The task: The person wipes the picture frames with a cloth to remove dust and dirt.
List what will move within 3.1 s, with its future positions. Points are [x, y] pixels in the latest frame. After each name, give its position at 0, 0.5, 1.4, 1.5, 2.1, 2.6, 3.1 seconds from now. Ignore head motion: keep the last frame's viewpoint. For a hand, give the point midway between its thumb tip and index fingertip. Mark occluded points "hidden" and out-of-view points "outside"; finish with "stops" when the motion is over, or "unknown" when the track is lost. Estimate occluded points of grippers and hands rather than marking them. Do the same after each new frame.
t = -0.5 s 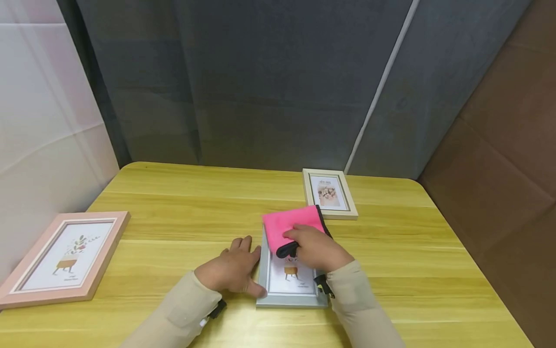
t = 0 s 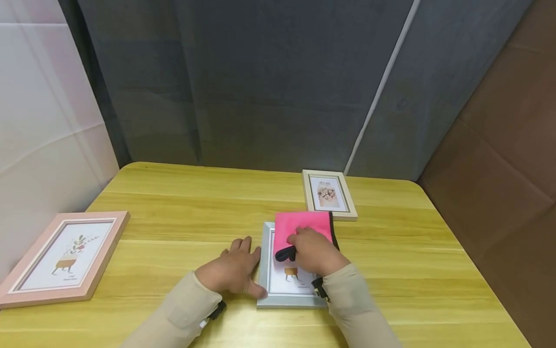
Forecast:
pink cloth with black trim: [304, 234] [323, 229] [319, 226] [312, 229] [317, 229] [291, 233] [286, 240]
right hand: [280, 248] [298, 238] [296, 236] [287, 240] [295, 239] [271, 246] [270, 254]

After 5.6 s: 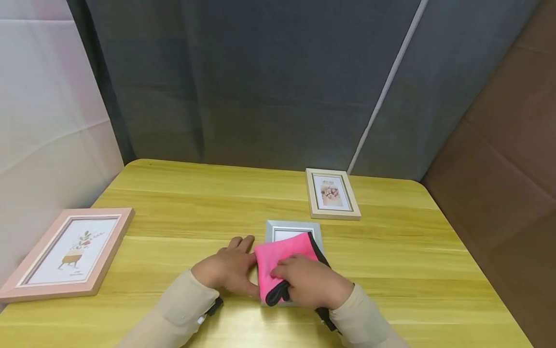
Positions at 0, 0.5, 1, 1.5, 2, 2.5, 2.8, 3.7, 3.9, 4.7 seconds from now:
pink cloth with black trim: [290, 266] [288, 244] [288, 251] [287, 253] [289, 247] [285, 238] [295, 260] [316, 264] [296, 274] [286, 277]
left hand: [256, 274] [256, 270] [257, 271] [257, 270] [257, 271] [256, 268] [244, 253] [251, 238] stops
right hand: [265, 279] [268, 258] [265, 265] [268, 266] [266, 259] [270, 252] [281, 271] [291, 283] [277, 289] [272, 290]

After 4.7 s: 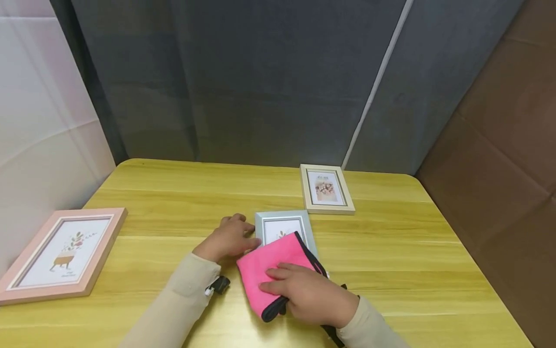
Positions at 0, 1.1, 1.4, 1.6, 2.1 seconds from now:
pink cloth with black trim: [280, 274] [314, 256] [289, 269] [291, 269] [355, 246]
right hand: [266, 286] [291, 276] [273, 282] [277, 283] [325, 255]

